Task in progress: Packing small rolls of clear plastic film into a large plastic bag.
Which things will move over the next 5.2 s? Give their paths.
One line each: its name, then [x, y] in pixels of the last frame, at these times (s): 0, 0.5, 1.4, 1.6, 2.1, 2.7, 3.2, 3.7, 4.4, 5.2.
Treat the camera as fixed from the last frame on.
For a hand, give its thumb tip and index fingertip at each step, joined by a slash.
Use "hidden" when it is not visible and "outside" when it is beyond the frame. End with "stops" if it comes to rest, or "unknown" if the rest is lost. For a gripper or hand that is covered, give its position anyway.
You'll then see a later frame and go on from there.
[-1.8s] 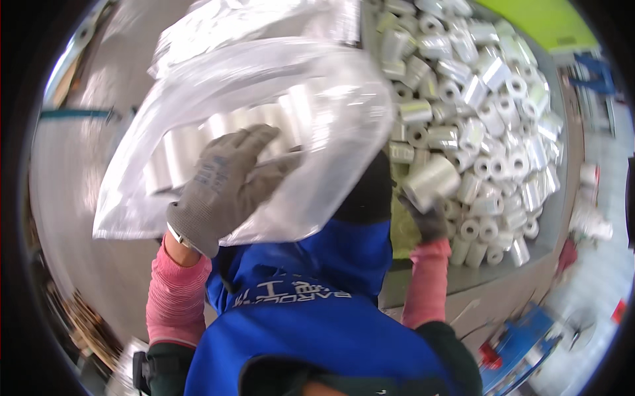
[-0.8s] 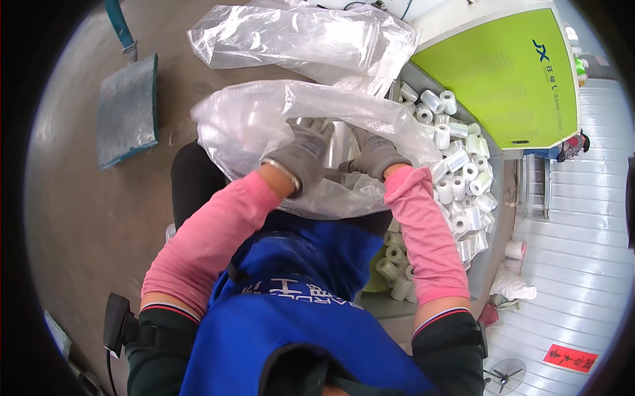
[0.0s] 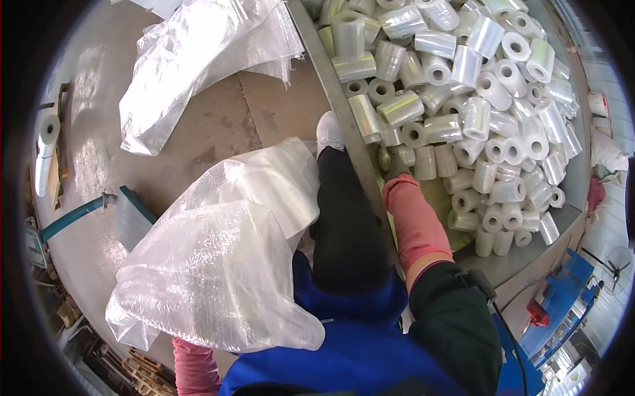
large clear plastic bag: [223, 252] [228, 240] [206, 280] [161, 330] [185, 276] [182, 284] [179, 276] [181, 279] [190, 292] [186, 296]
small clear film roll: [401, 156] [436, 225] [164, 316] [146, 308] [167, 315] stops
left hand: [222, 283]/[199, 250] [254, 264]/[214, 214] [143, 344]/[113, 335] [131, 323]/[127, 306] [128, 323]/[114, 293] [151, 292]/[134, 253] [153, 287]/[138, 245] [153, 288]/[140, 246] [149, 285]/[135, 244] [149, 282]/[136, 241]
right hand: [388, 148]/[384, 155] [469, 238]/[438, 188] [159, 281]/[176, 244] [139, 263]/[151, 232] [138, 212]/[133, 185] [273, 254]/[287, 188] [247, 279]/[252, 222] [274, 262]/[265, 241] [263, 291]/[268, 286] [245, 314]/[245, 304]

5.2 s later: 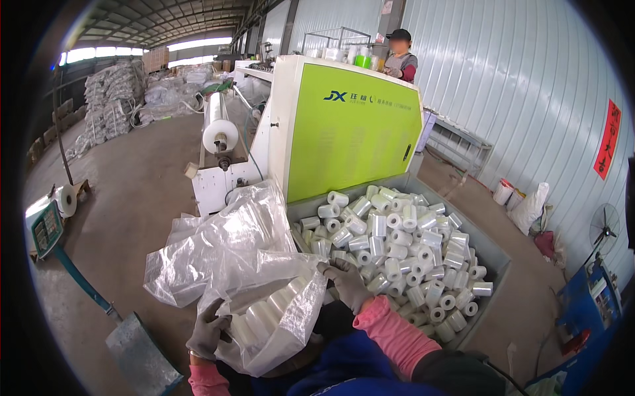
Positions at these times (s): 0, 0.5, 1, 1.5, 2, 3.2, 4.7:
large clear plastic bag: [268, 312] [268, 312] [268, 312] [265, 311] [268, 314] [268, 315] [244, 302]
left hand: [226, 320]/[221, 301] [227, 320]/[221, 302] [228, 319]/[222, 301] [229, 318]/[223, 300] [229, 321]/[223, 303] [237, 320]/[223, 301] [235, 340]/[214, 316]
right hand: [320, 266]/[318, 268] [321, 267]/[320, 268] [321, 267]/[320, 269] [319, 268]/[317, 270] [323, 268]/[319, 271] [324, 281]/[326, 287] [300, 277]/[305, 268]

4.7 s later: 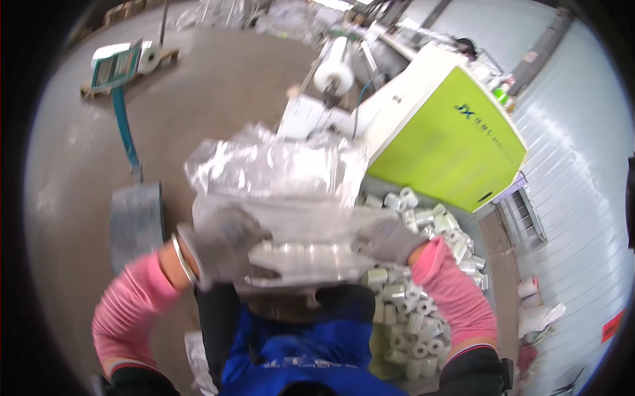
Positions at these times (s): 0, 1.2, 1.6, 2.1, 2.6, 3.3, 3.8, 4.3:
left hand: [265, 276]/[255, 239] [206, 233]/[209, 221] [207, 230]/[212, 213] [198, 224]/[195, 200] [218, 212]/[216, 206] [212, 202]/[209, 190] [225, 278]/[232, 270] [208, 253]/[191, 226]
right hand: [356, 249]/[364, 243] [391, 239]/[377, 247] [387, 237]/[380, 236] [404, 235]/[411, 233] [382, 237]/[385, 232] [397, 211]/[406, 207] [372, 273]/[371, 266] [377, 259]/[388, 246]

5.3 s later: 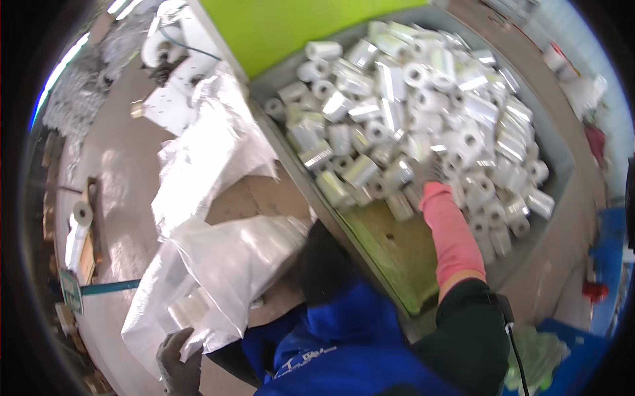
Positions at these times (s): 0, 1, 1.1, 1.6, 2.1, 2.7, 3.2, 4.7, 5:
large clear plastic bag: [208, 287] [185, 315] [185, 315] [192, 323] [193, 325] [203, 307] [219, 292] [203, 309] [200, 315]
small clear film roll: [422, 153] [453, 203] [448, 234] [195, 330] [216, 291] stops
small clear film roll: hidden hidden hidden hidden hidden hidden [413, 176] [245, 269] [234, 272]
left hand: [201, 348]/[190, 333] [215, 358]/[181, 332] [211, 355]/[177, 331] [233, 365]/[228, 356] [234, 376]/[229, 365] [235, 359]/[215, 339] [245, 362]/[226, 335] [263, 365]/[258, 352] [253, 368]/[249, 359]
right hand: [411, 159]/[428, 151] [480, 211]/[446, 177] [486, 226]/[430, 162] [198, 335]/[203, 280] [213, 298]/[230, 258] [405, 145]/[400, 141] [396, 178]/[402, 173] [228, 280]/[251, 251] [169, 281]/[170, 249]

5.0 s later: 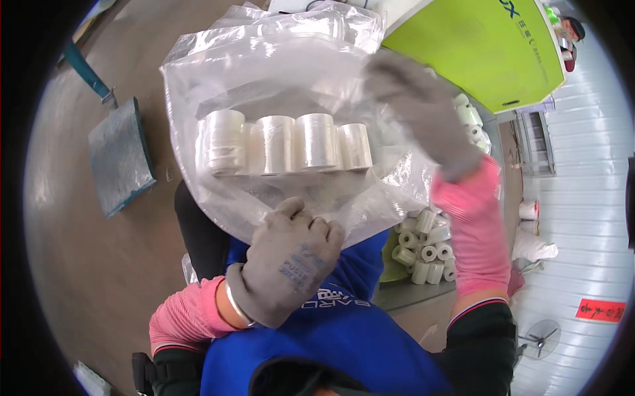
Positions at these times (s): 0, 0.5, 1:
large clear plastic bag: [293, 144] [355, 139] [311, 147]
small clear film roll: hidden [395, 224] [380, 204]
left hand: [321, 245]/[329, 229] [330, 200]/[347, 185] [304, 194]/[300, 173]
right hand: [385, 90]/[383, 72] [387, 215]/[387, 218] [374, 204]/[384, 208]

